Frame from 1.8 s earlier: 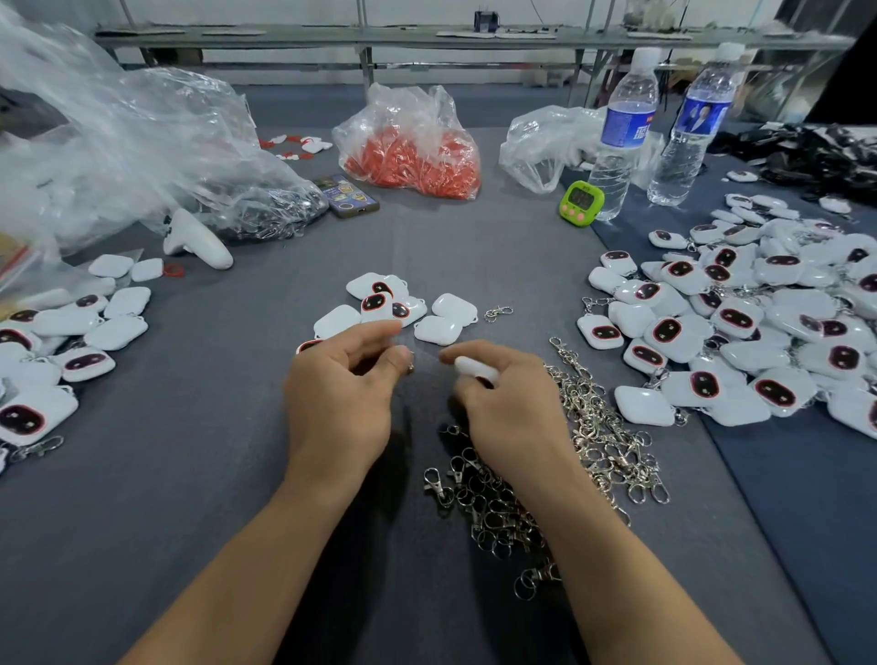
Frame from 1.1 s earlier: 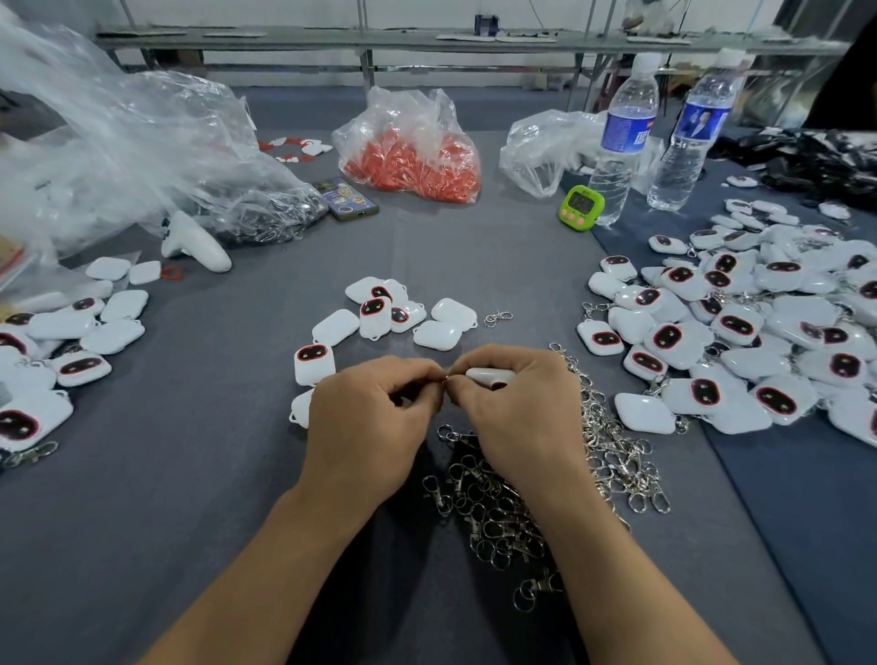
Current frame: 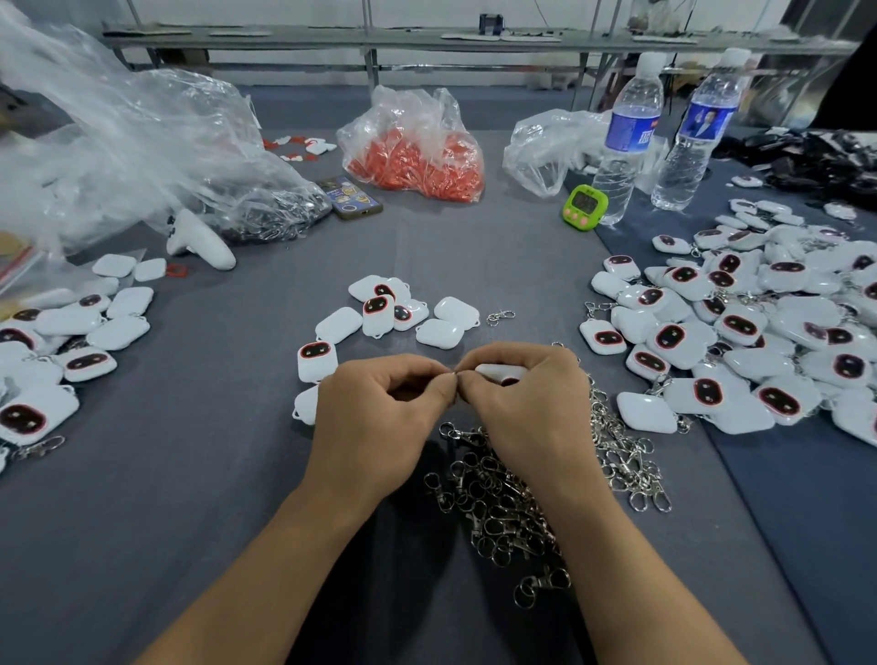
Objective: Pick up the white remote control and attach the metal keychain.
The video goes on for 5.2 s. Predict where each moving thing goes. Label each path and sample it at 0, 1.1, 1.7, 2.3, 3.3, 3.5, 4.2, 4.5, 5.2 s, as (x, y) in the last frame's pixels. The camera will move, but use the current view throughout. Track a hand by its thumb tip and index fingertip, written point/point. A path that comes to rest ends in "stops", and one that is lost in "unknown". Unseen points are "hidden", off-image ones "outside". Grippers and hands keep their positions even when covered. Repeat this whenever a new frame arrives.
white remote control: (500, 374) (509, 372) (499, 381) (492, 376) (471, 373) (469, 377) (468, 383) (478, 370) (477, 365)
metal keychain clasp: (455, 377) (458, 388) (454, 401) (441, 390) (441, 401) (440, 398) (439, 400) (451, 375) (451, 372)
left hand: (449, 376)/(457, 375) (445, 388)/(454, 383) (447, 397)/(455, 388) (434, 397)/(444, 406) (443, 409)/(447, 398) (445, 412)/(452, 396) (442, 403)/(444, 395) (450, 377)/(454, 367) (459, 380)/(466, 369)
right hand: (460, 378)/(455, 372) (465, 380)/(461, 378) (459, 390)/(452, 387) (448, 379)/(441, 379) (461, 378)/(461, 355) (457, 381)/(458, 362) (459, 390)/(457, 371) (471, 370)/(468, 359) (473, 362)/(467, 352)

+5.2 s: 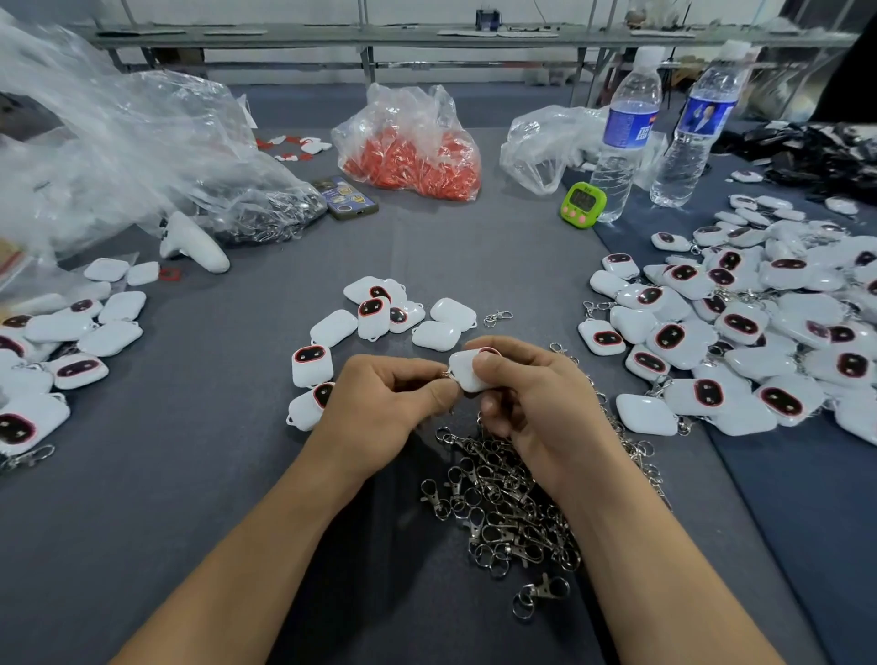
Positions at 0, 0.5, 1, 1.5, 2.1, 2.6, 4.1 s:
metal keychain clasp: (447, 376) (436, 391) (448, 380) (443, 371) (441, 378) (440, 382) (440, 397)
left hand: (455, 384)/(462, 373) (434, 394)/(422, 412) (454, 380)/(459, 386) (448, 374)/(449, 370) (435, 373)/(452, 368) (443, 380)/(450, 375) (436, 401)/(432, 417)
right hand: (469, 366)/(463, 356) (456, 379)/(453, 360) (468, 365)/(463, 346) (464, 357)/(458, 340) (472, 356)/(459, 336) (460, 366)/(458, 346) (465, 376)/(465, 365)

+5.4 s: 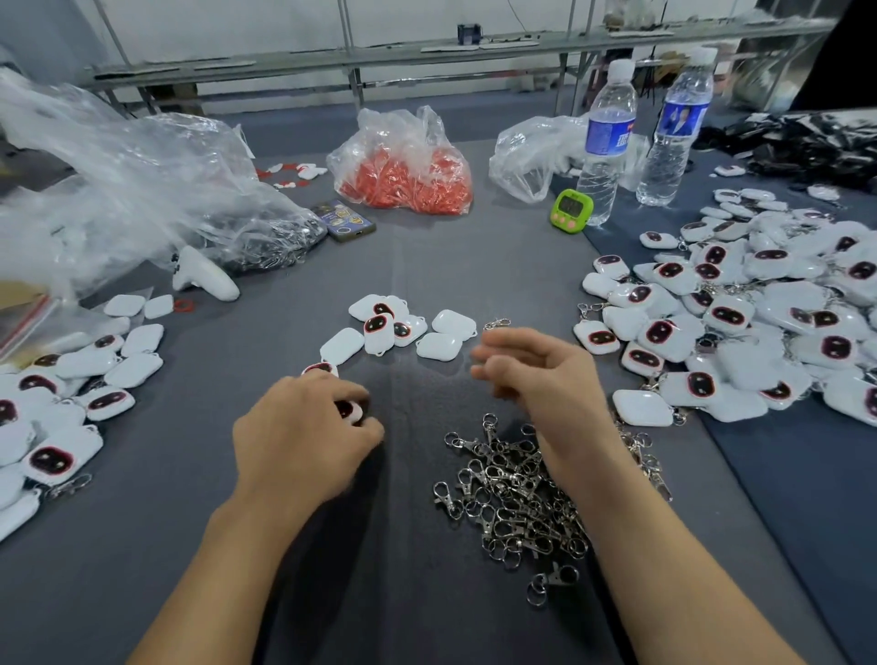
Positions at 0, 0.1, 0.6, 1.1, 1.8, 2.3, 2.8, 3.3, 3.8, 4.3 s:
white remote control: (344, 411) (346, 412) (439, 384) (509, 368) (497, 378) (482, 396) (485, 389) stops
metal keychain clasp: hidden hidden hidden (464, 444) (457, 423) (436, 412) (444, 404) (445, 404) (446, 411) (447, 419)
left hand: (367, 415)/(366, 397) (358, 424)/(367, 395) (440, 398)/(458, 362) (466, 435)/(476, 428) (449, 415)/(454, 413) (434, 393)/(437, 389) (434, 392)/(442, 396) (437, 396)/(447, 390) (438, 410)/(446, 389) (440, 415)/(447, 406)
right hand: (486, 371)/(483, 342) (477, 388)/(463, 367) (424, 395)/(409, 383) (501, 379)/(488, 355) (469, 367)/(472, 345) (441, 408)/(441, 406) (443, 396)/(445, 387) (449, 397)/(444, 396) (450, 404)/(447, 402) (451, 406)/(446, 405)

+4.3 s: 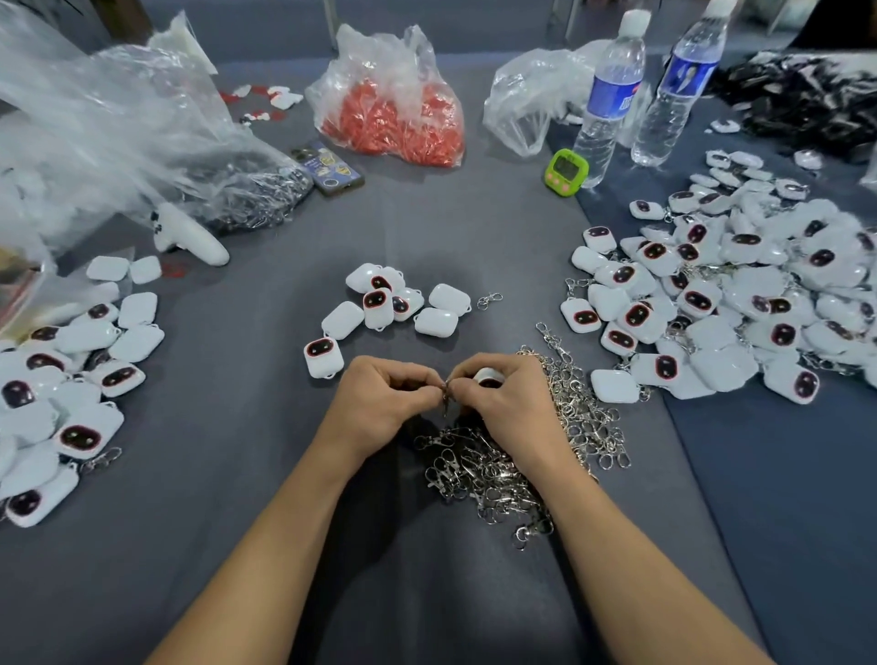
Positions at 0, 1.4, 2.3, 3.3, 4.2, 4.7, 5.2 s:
white remote control: (488, 380) (504, 359) (491, 372) (498, 370) (496, 373) (505, 388) (513, 389)
metal keychain clasp: (447, 399) (477, 366) (467, 375) (471, 377) (470, 380) (467, 387) (473, 389)
left hand: (440, 396)/(448, 388) (469, 380)/(466, 379) (465, 379)/(455, 388) (474, 382)/(470, 388) (471, 380)/(476, 380) (458, 389)/(468, 390) (462, 394)/(477, 392)
right hand: (450, 387)/(447, 388) (491, 360)/(493, 349) (476, 364)/(477, 359) (484, 365)/(482, 361) (480, 372)/(479, 366) (472, 381)/(468, 376) (480, 389)/(475, 387)

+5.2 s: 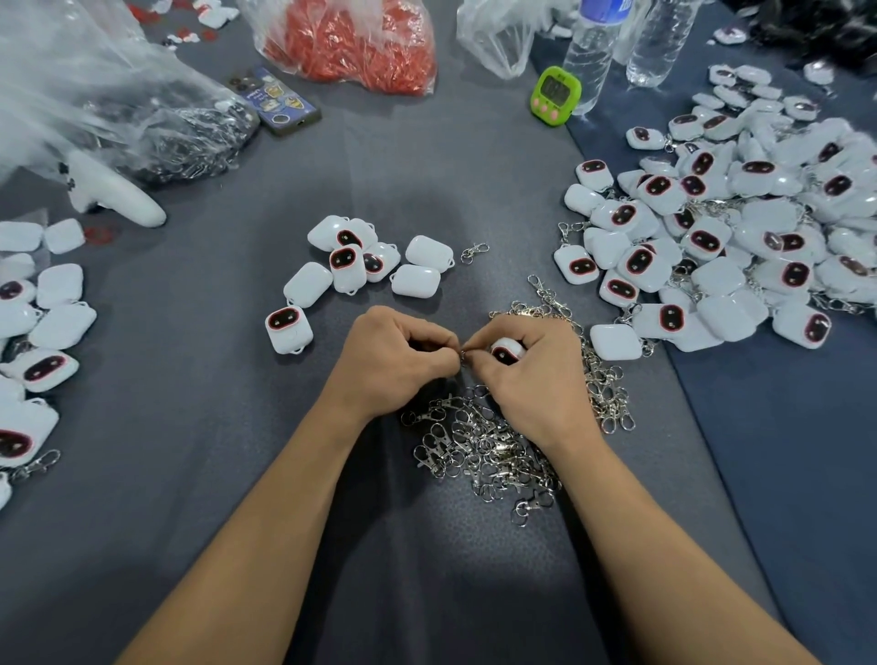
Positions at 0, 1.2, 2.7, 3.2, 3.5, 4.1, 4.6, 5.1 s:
white remote control: (506, 354) (486, 341) (496, 329) (494, 328) (497, 321) (498, 292) (488, 279) (490, 269)
metal keychain clasp: (462, 357) (463, 345) (469, 341) (464, 336) (462, 349) (468, 296) (461, 291) (470, 277)
left hand: (449, 364)/(466, 361) (457, 343)/(446, 352) (465, 340)/(471, 328) (463, 341)/(465, 327) (467, 329)/(472, 335) (477, 299)/(492, 281) (455, 289)/(451, 307) (467, 274)/(481, 278)
right hand: (469, 356)/(464, 355) (479, 348)/(474, 325) (501, 333)/(487, 309) (499, 335)/(489, 310) (500, 328)/(491, 301) (499, 293)/(489, 269) (490, 280)/(479, 262) (497, 271)/(481, 251)

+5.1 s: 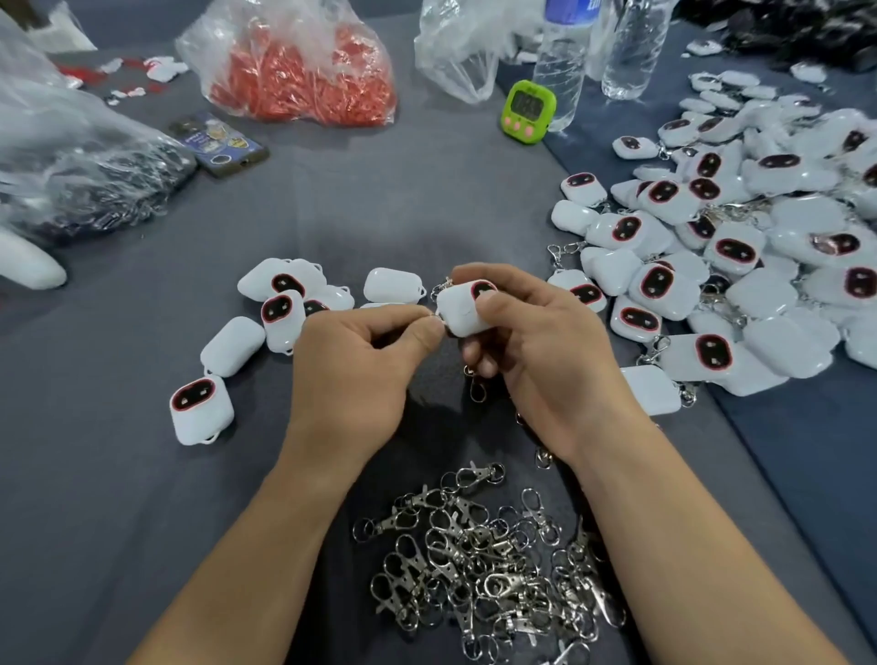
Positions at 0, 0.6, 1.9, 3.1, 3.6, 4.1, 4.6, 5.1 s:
white remote control: (467, 307) (476, 302) (664, 203) (815, 394) stops
white remote control: (380, 314) hidden (390, 320) (528, 285) (502, 317) (493, 324) (504, 322) (504, 322)
metal keychain clasp: hidden hidden hidden (493, 366) (451, 321) (439, 347) (449, 338) (451, 335)
left hand: (435, 315)/(452, 320) (450, 314)/(456, 308) (401, 329)/(399, 283) (509, 377)/(508, 336) (444, 331)/(473, 291) (426, 347)/(443, 272) (438, 318)/(450, 298) (443, 316)/(452, 301)
right hand: (475, 308)/(451, 284) (482, 300)/(451, 276) (635, 225)/(609, 191) (498, 292)/(508, 279) (467, 322)/(458, 308) (439, 331)/(430, 317) (455, 327)/(447, 320) (455, 322)/(441, 324)

